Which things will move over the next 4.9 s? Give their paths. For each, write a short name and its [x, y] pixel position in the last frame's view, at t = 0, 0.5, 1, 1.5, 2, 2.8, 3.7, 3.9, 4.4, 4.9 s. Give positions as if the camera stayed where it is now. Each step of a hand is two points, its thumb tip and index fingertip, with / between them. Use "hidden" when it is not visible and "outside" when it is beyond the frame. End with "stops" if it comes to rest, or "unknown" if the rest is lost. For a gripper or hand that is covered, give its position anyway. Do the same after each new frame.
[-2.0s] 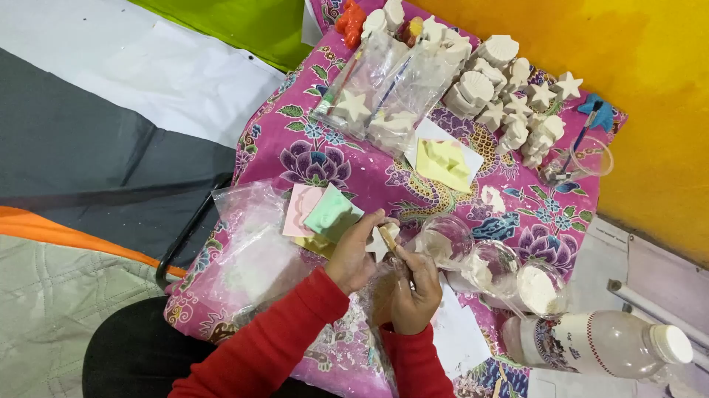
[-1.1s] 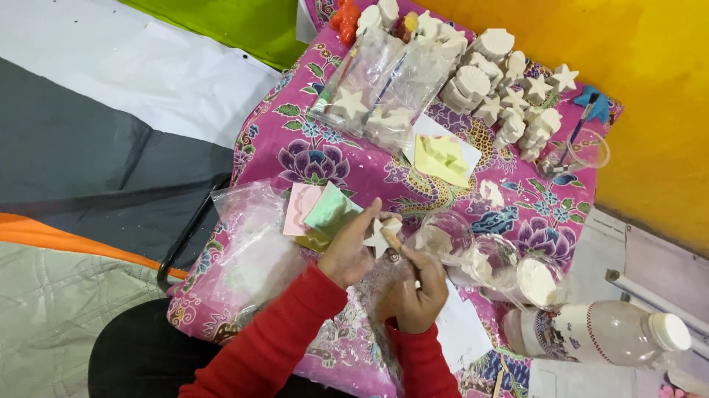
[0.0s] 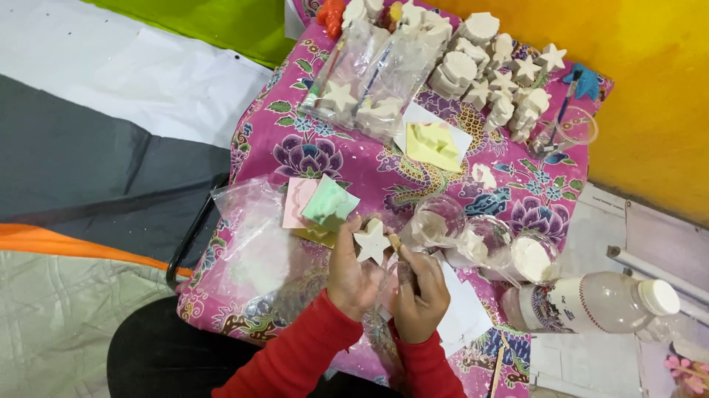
white plaster star: [372, 243] [375, 244] [374, 245] [376, 244] [377, 248] [379, 242] [378, 241] [379, 240] [379, 244] [387, 246]
wooden popsicle stick: [395, 243] [399, 246] [388, 254] [384, 256] [383, 247] [376, 251] [371, 259] [382, 254] [393, 254] [385, 264]
left hand: [356, 223]/[373, 216] [357, 227]/[372, 220] [358, 227]/[375, 219] [359, 226]/[376, 219] [366, 226]/[383, 222] [366, 228]/[383, 223] [360, 220]/[379, 218] [360, 221]/[379, 219] [364, 223]/[382, 220] [374, 222]/[392, 224]
right hand: [399, 266]/[405, 246] [401, 270]/[408, 251] [393, 279]/[397, 256] [395, 284]/[388, 260] [398, 277]/[391, 249] [389, 272]/[385, 252] [381, 279]/[378, 261] [388, 274]/[386, 256] [402, 279]/[398, 256] [396, 287]/[391, 267]

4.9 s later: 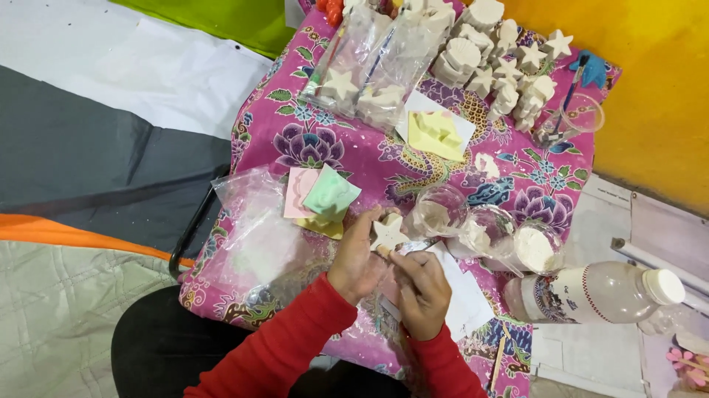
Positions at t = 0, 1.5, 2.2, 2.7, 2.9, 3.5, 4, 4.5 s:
white plaster star: [388, 234] [390, 237] [391, 236] [387, 237] [385, 235] [384, 234] [400, 271] [412, 261]
wooden popsicle stick: [385, 252] [393, 243] [380, 257] [408, 242] [381, 258] [382, 260] [419, 257] [443, 259]
left hand: [374, 210]/[393, 212] [377, 215]/[396, 211] [376, 213]/[395, 213] [376, 213]/[389, 214] [371, 211]/[388, 210] [368, 209]/[389, 208] [420, 310]/[409, 247] [373, 245]/[386, 237]
right hand: [398, 276]/[392, 255] [401, 267]/[400, 245] [391, 280]/[386, 258] [416, 265]/[417, 245] [395, 279]/[391, 261] [397, 278]/[391, 262] [407, 275]/[405, 253] [429, 274]/[431, 256]

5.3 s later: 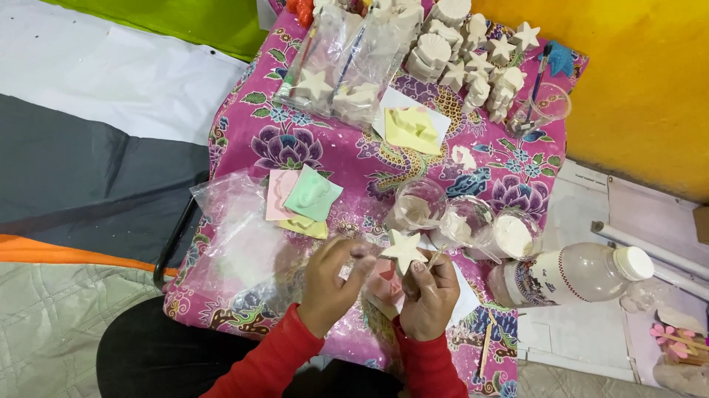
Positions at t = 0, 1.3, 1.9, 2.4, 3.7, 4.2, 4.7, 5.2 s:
white plaster star: [403, 250] hidden hidden hidden hidden hidden [490, 56] [490, 56]
wooden popsicle stick: [434, 259] [372, 228] outside hidden [490, 25] [499, 3] hidden hidden
left hand: [371, 258]/[370, 251] [368, 236]/[374, 215] [358, 195]/[371, 184] [364, 204]/[380, 196] [361, 206]/[376, 201] [366, 205]/[370, 194] [340, 194]/[349, 201] [370, 253]/[363, 242]
right hand: [418, 267]/[421, 252] [383, 246]/[390, 214] [481, 32]/[496, 20] [507, 40]/[511, 30] [508, 53]/[507, 43] [515, 29]/[517, 22] [495, 192]/[500, 181] [448, 298]/[450, 289]

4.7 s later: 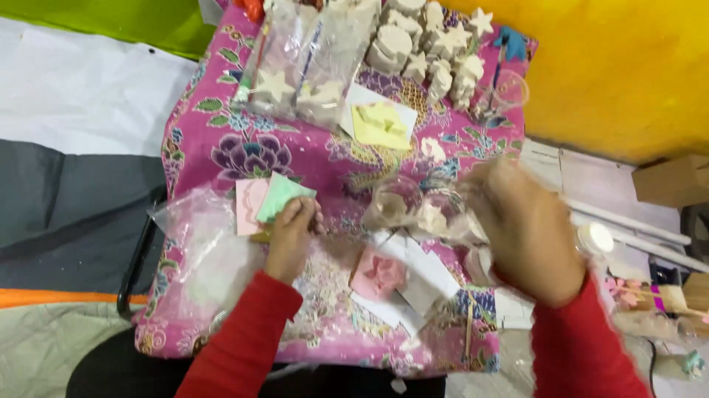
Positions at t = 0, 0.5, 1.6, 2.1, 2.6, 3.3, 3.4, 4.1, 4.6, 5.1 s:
pink starfish silicone mold: [379, 274] [379, 274] [368, 273] [342, 259] [261, 199] [275, 195] [276, 196] [276, 216] stops
yellow silicone mold: [261, 235] [261, 235] [261, 235] [261, 235] [261, 235] [276, 234] [278, 236] [348, 261] [319, 288] [330, 270]
left hand: [309, 201]/[319, 208] [346, 258]/[337, 248] [364, 298]/[346, 280] [325, 266]/[315, 257] [252, 238]/[231, 187] [245, 230]/[252, 190] [244, 231]/[253, 190] [270, 252]/[257, 231] [295, 293]/[304, 262] [315, 271]/[311, 244]
right hand: [467, 195]/[471, 183] [426, 292]/[427, 283] [365, 289]/[387, 266] [347, 273]/[358, 272] [279, 211]/[275, 212] [292, 241]/[300, 238] [296, 243]/[300, 245] [370, 282]/[361, 277] [341, 325]/[331, 315] [349, 276]/[355, 256]

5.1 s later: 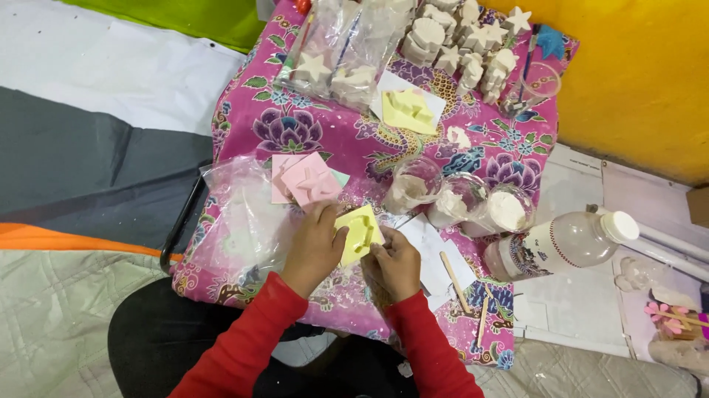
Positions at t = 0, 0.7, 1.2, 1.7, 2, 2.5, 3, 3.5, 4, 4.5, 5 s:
yellow silicone mold: [358, 234] [359, 211] stops
clear plastic mixing cup: [413, 185] [411, 188] [403, 222] [394, 220] [385, 217] [393, 226] [405, 224] [435, 233] [436, 236] [431, 235] [420, 234]
clear plastic spoon: hidden hidden [412, 221] [405, 232] [387, 231] [394, 236] [401, 232] hidden hidden hidden hidden
clear plastic spoon: [472, 220] [472, 220] [472, 220] [472, 220] [472, 220] [481, 206] [478, 209] [472, 211] [475, 210] [480, 216] [485, 220]
left hand: [344, 232]/[342, 208] [415, 209]/[387, 147] [422, 238]/[402, 185] [411, 235]/[387, 184] [406, 230]/[375, 182] [416, 223]/[391, 192] [421, 232]/[401, 189] [432, 259]/[441, 202] [434, 262]/[443, 205] [435, 261]/[440, 200] [427, 260]/[423, 201]
right hand: [374, 247]/[382, 229] [419, 203]/[434, 187] [417, 234]/[418, 213] [393, 269]/[413, 220] [512, 256]/[527, 242] [497, 215]/[492, 206] [499, 210]/[497, 203] [495, 214]/[486, 207] [498, 218]/[492, 211] [516, 228]/[510, 222] [546, 249]/[536, 242]

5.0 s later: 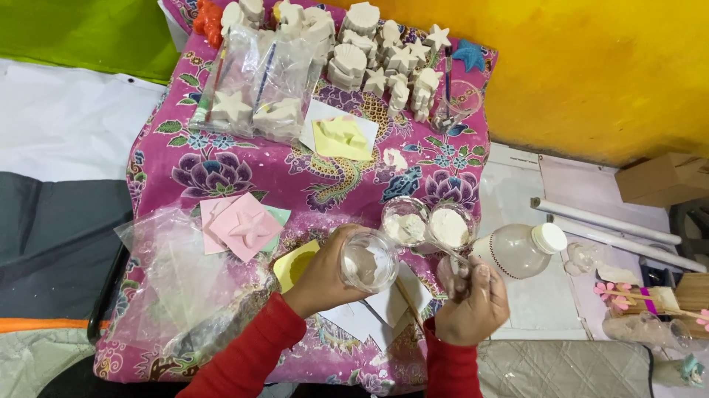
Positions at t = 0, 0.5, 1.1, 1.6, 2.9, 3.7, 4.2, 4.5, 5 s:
clear plastic mixing cup: [368, 261] [368, 258] [378, 265] [383, 262] [372, 256] [378, 263] [382, 264] stops
clear plastic spoon: [427, 243] [381, 286] [411, 230] [404, 228] [420, 236] [403, 233] [408, 227] [410, 225] [417, 230]
left hand: [375, 291]/[364, 230] [373, 288]/[362, 228] [375, 289]/[378, 228] [379, 292]/[382, 232] [378, 285]/[370, 223] [379, 290]/[379, 228] stops
right hand: [486, 267]/[476, 261] [398, 312]/[391, 300] [434, 235]/[424, 232] [424, 230]/[413, 232] [496, 265]/[485, 257] [467, 243]/[457, 239] [425, 232]/[421, 236] [434, 229]/[425, 234] [454, 233]/[443, 233]

